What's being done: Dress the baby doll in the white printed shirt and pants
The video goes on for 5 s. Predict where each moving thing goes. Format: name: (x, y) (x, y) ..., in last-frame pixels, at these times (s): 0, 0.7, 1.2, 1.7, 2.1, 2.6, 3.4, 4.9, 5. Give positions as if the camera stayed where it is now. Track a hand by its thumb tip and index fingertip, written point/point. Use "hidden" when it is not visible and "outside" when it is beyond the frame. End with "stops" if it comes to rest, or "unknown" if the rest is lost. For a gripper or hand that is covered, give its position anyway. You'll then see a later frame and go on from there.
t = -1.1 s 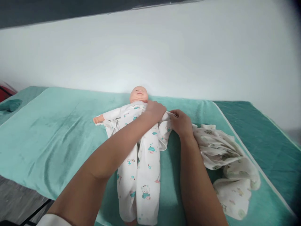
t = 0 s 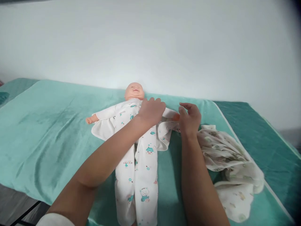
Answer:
white pants with teal animal print: (139, 164) (135, 163) (135, 167) (135, 169) (135, 173) (134, 162) (133, 171) (131, 178) (132, 178)
left hand: (156, 111)/(158, 110) (137, 113)/(132, 113) (133, 115)/(128, 118) (123, 134)/(118, 129) (123, 136)/(117, 136) (118, 129)/(117, 129) (121, 153)/(116, 147) outside/(121, 164) (131, 218)/(123, 164)

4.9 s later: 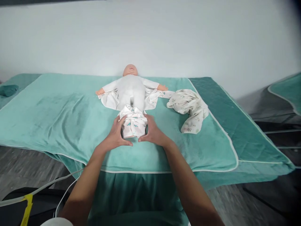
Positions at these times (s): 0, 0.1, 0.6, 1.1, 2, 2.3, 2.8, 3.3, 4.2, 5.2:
baby doll with white cloth body: (131, 90) (131, 90) (131, 90) (131, 90) (131, 90) (131, 90) (131, 90) (133, 92) (78, 86) (78, 85)
white pants with teal animal print: (133, 122) (134, 123) (136, 130) (136, 135) (128, 109) (121, 107) (117, 127) (122, 127) (122, 127) (125, 124)
white shirt with teal animal print: (151, 99) (151, 99) (151, 99) (151, 99) (151, 99) (151, 99) (151, 99) (151, 99) (151, 99) (147, 92)
left hand: (134, 145)/(126, 115) (135, 143)/(127, 115) (130, 135)/(130, 120) (129, 156)/(136, 141) (110, 59)/(107, 68) (123, 106)/(120, 99) (117, 108)/(119, 102) (128, 91)/(131, 93) (74, 88)/(79, 95) (114, 101)/(119, 96)
right hand: (136, 141)/(141, 115) (135, 142)/(141, 116) (143, 136)/(145, 129) (152, 128)/(149, 128) (127, 73)/(141, 94) unknown

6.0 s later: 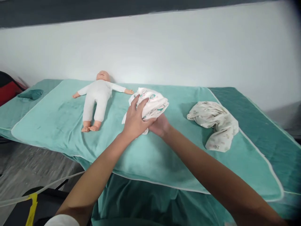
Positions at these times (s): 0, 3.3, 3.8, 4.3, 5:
cream shirt with pale print: (222, 131) (222, 131) (222, 131) (222, 131) (227, 127)

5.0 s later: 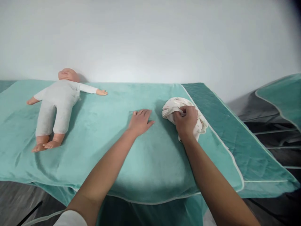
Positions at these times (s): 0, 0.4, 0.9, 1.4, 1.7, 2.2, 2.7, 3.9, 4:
cream shirt with pale print: (198, 124) (163, 112) (159, 112) (129, 111) (130, 110) (130, 111) (127, 112) (128, 123) (127, 125)
crumpled cream pants with pale print: (175, 110) (143, 106) (138, 108) (193, 102) (174, 118) (182, 129) (190, 132) stops
left hand: (154, 121)/(152, 111) (140, 108)/(137, 106) (132, 104)/(132, 104) (101, 99)/(111, 98) (103, 100)/(111, 98) (108, 100)/(112, 100) (120, 101)/(120, 104) (97, 102)/(95, 97) (107, 108)/(107, 102)
right hand: (177, 112)/(179, 111) (144, 105)/(145, 103) (139, 111)/(140, 102) (185, 106)/(190, 95) (178, 120)/(176, 116) (185, 134)/(184, 122) (123, 108)/(121, 101) (150, 98)/(146, 97) (139, 107)/(135, 100)

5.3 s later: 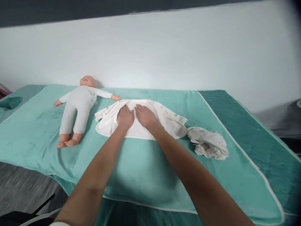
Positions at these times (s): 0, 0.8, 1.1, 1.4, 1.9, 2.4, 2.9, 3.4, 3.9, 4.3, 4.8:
left hand: (132, 110)/(126, 105) (127, 117)/(127, 114) (123, 116)/(125, 115) (121, 116)/(124, 115) (122, 129)/(124, 128) (118, 133)/(117, 140) (117, 133)/(116, 140) (119, 133)/(119, 138) (119, 132)/(117, 139) (117, 130)/(116, 138) (116, 130)/(115, 138)
right hand: (139, 111)/(138, 106) (140, 121)/(142, 113) (131, 117)/(135, 109) (126, 120)/(129, 112) (126, 128)/(127, 115) (128, 118)/(130, 111) (117, 131)/(119, 119) (141, 142)/(138, 137) (151, 137)/(149, 138) (181, 119)/(185, 118) (197, 112)/(199, 105)

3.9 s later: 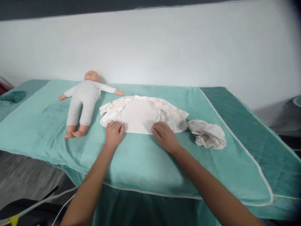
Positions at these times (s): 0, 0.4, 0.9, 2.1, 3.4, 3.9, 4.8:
cream shirt with pale print: (142, 115) (142, 115) (144, 115) (139, 115) (140, 116) (134, 117) (124, 117)
left hand: (123, 124)/(122, 131) (122, 123)/(121, 130) (121, 123)/(119, 130) (103, 112)/(100, 109) (102, 112)/(106, 110) (113, 115)/(118, 112) (83, 105)/(81, 99)
right hand: (154, 129)/(153, 131) (182, 113)/(186, 113) (198, 107)/(200, 99) (139, 112)/(143, 105) (128, 110)/(131, 104) (144, 108)/(146, 104) (93, 81)/(98, 84)

